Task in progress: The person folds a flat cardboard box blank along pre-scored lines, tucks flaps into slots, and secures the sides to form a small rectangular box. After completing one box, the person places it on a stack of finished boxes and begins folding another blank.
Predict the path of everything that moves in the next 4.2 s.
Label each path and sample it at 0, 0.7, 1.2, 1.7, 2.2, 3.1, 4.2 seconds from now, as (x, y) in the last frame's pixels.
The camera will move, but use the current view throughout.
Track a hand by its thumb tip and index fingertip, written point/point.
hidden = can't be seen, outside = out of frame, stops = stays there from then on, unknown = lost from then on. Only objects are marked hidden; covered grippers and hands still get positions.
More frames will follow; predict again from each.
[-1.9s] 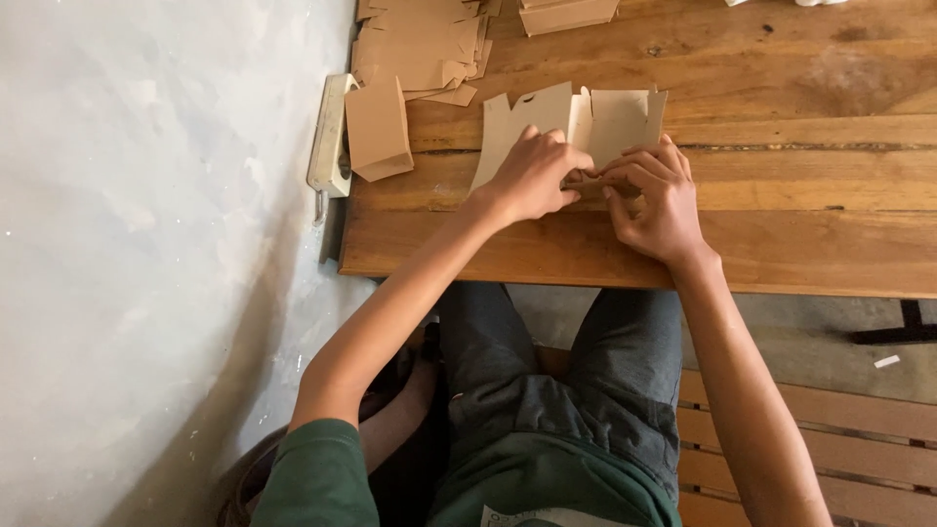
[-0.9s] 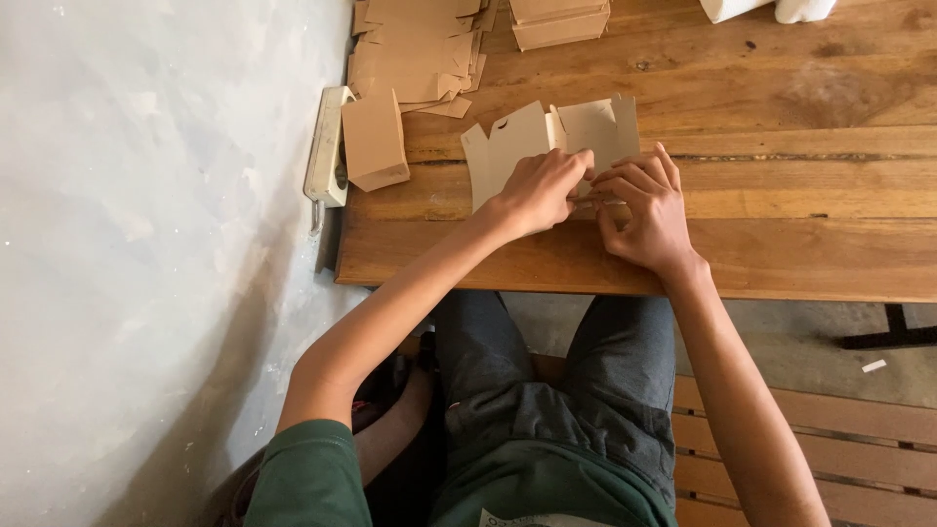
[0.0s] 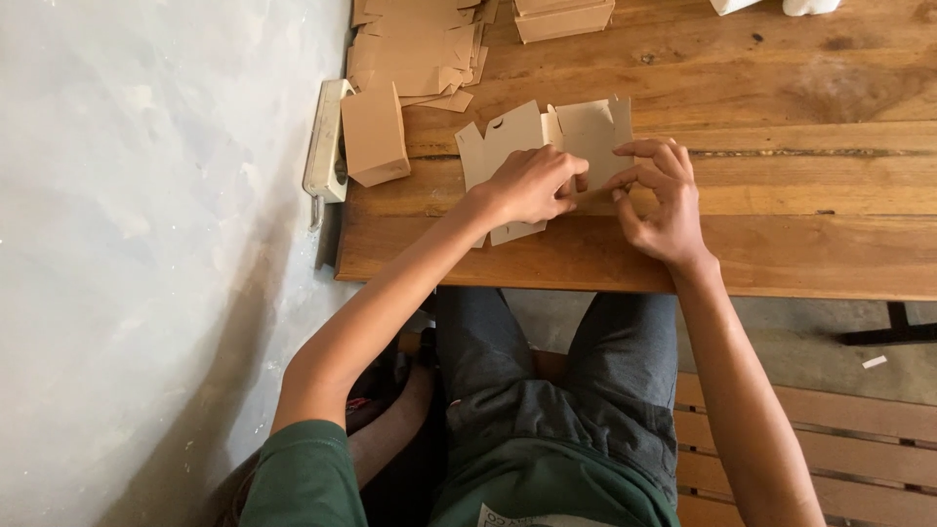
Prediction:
partly folded cardboard box: (561, 149) (570, 143) (569, 138) (606, 159) (598, 137) (660, 114) (626, 59)
left hand: (565, 205)/(578, 189) (595, 194)/(596, 191) (565, 199)/(577, 180) (556, 202)/(567, 204) (525, 156)/(547, 170) (579, 155)/(579, 156) (566, 102)/(563, 95)
right hand: (623, 195)/(608, 190) (630, 178)/(619, 179) (622, 177)/(620, 176) (706, 152)/(693, 137) (659, 187)/(640, 181) (618, 233)/(613, 183) (607, 99)/(607, 98)

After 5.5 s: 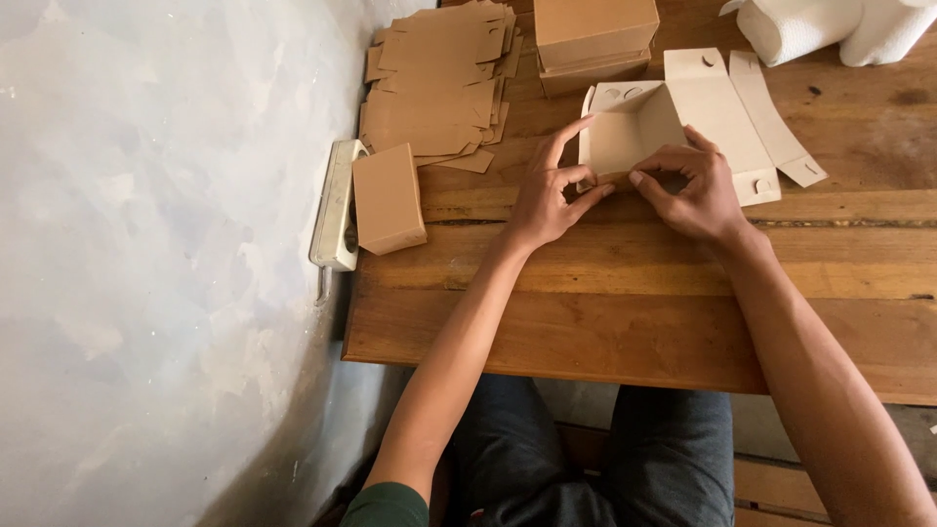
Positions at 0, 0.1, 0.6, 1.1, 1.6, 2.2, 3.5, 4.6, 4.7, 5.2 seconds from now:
left hand: (614, 187)/(597, 184) (613, 187)/(598, 184) (612, 191)/(599, 187) (611, 194)/(596, 189) (612, 182)/(605, 181) (615, 183)/(594, 187) (612, 197)/(598, 194) (616, 195)/(602, 195) (615, 194)/(600, 196) (624, 196)/(618, 192)
right hand: (634, 177)/(631, 175) (633, 178)/(632, 173) (636, 176)/(633, 173) (634, 179)/(631, 174) (639, 165)/(636, 171) (630, 170)/(628, 171) (702, 188)/(671, 173) (660, 185)/(669, 183) (659, 190)/(671, 183) (658, 201)/(665, 191)

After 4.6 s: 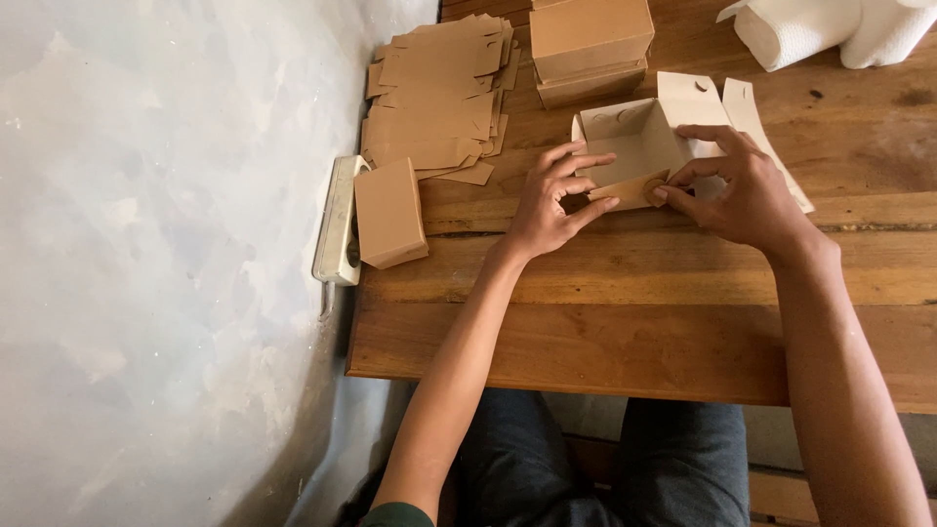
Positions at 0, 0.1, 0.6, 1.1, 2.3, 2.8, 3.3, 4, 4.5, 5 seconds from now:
partly folded cardboard box: (662, 146) (662, 146) (665, 146) (664, 147) (651, 158) stops
left hand: (617, 204)/(603, 205) (616, 203)/(601, 205) (624, 204)/(619, 200) (617, 194)/(609, 202) (623, 200)/(621, 201) stops
right hand: (661, 193)/(671, 190) (661, 198)/(673, 191) (660, 209)/(667, 199) (655, 208)/(672, 157) (653, 197)/(656, 191) (645, 198)/(660, 196) (644, 206)/(657, 202) (641, 218)/(646, 204) (642, 211)/(651, 204) (640, 210)/(654, 206)

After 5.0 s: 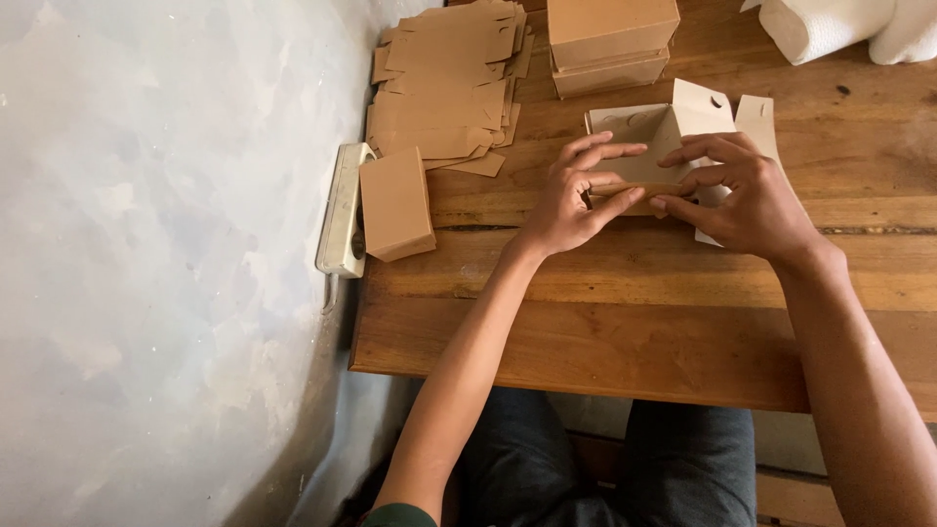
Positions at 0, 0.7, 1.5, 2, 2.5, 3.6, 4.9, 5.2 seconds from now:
left hand: (641, 194)/(640, 200) (643, 203)/(646, 203) (644, 202)/(644, 204) (641, 196)/(634, 201) (641, 199)/(634, 205) (642, 210)/(636, 204) (642, 208)/(637, 203) (649, 213)/(642, 207)
right hand: (658, 207)/(673, 203) (653, 210)/(669, 207) (658, 213)/(663, 204) (653, 211)/(658, 207) (655, 213)/(659, 207) (650, 212)/(656, 212) (654, 218)/(650, 202) (653, 223)/(653, 216)

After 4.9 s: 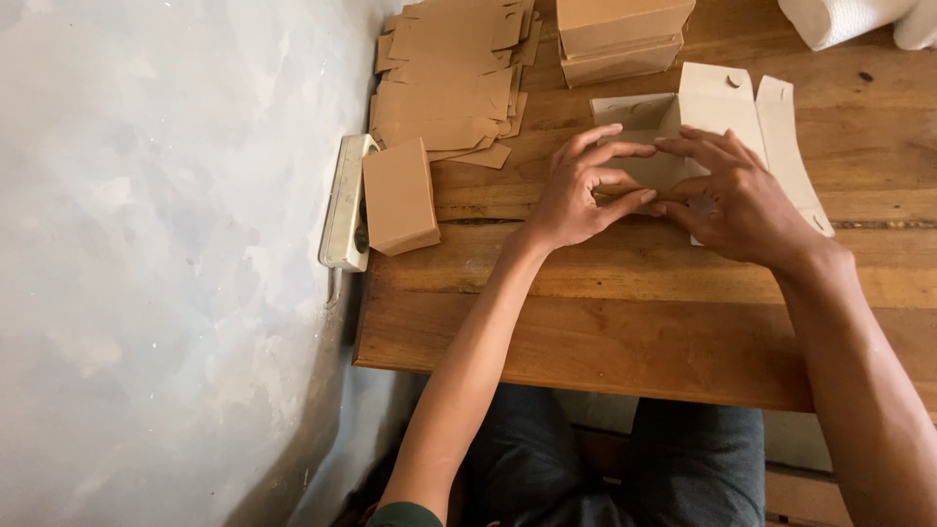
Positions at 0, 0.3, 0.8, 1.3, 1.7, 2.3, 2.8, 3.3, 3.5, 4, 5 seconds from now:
partly folded cardboard box: (682, 146) (683, 147) (696, 146) (691, 150) (693, 153) (686, 154) (670, 178) (652, 184) (654, 183) (664, 164) (674, 177)
left hand: (653, 201)/(647, 196) (659, 207)/(652, 201) (620, 215)/(610, 208) (641, 216)/(611, 216) (624, 228)/(613, 215) (638, 225)/(617, 216) (583, 146)/(578, 126) (575, 151)/(572, 131) (580, 150)/(576, 142) (583, 165)/(575, 138) (608, 151)/(611, 142)
right hand: (665, 212)/(660, 196) (663, 217)/(663, 210) (675, 219)/(678, 199) (678, 223)/(679, 213) (675, 227)/(672, 214) (675, 227)/(672, 214) (623, 251)/(628, 228) (626, 253)/(625, 243) (628, 251)/(627, 243) (659, 242)/(644, 242) (731, 143)/(773, 123)

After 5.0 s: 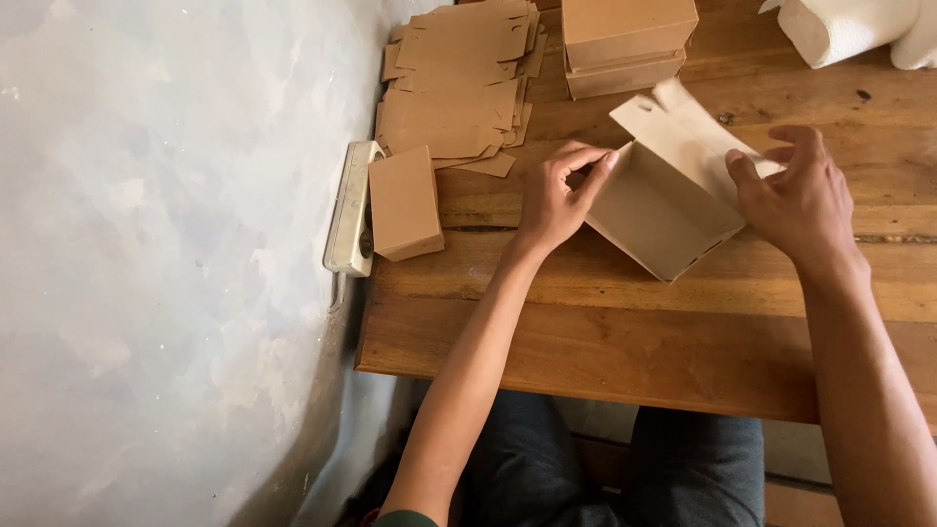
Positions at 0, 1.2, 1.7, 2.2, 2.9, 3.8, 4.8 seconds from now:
partly folded cardboard box: (676, 187) (705, 151) (709, 138) (691, 153) (687, 160) (702, 156) (679, 166)
left hand: (612, 161)/(615, 153) (605, 152)/(607, 146) (641, 173)/(640, 165) (640, 181)/(640, 174) (647, 186)/(643, 166) (671, 217)/(664, 203) (687, 226)/(669, 192)
right hand: (733, 155)/(773, 136) (789, 123)/(872, 65) (792, 127)/(817, 109) (755, 144)/(749, 128) (735, 150)/(740, 167) (765, 124)/(772, 115) (753, 128)/(753, 130)

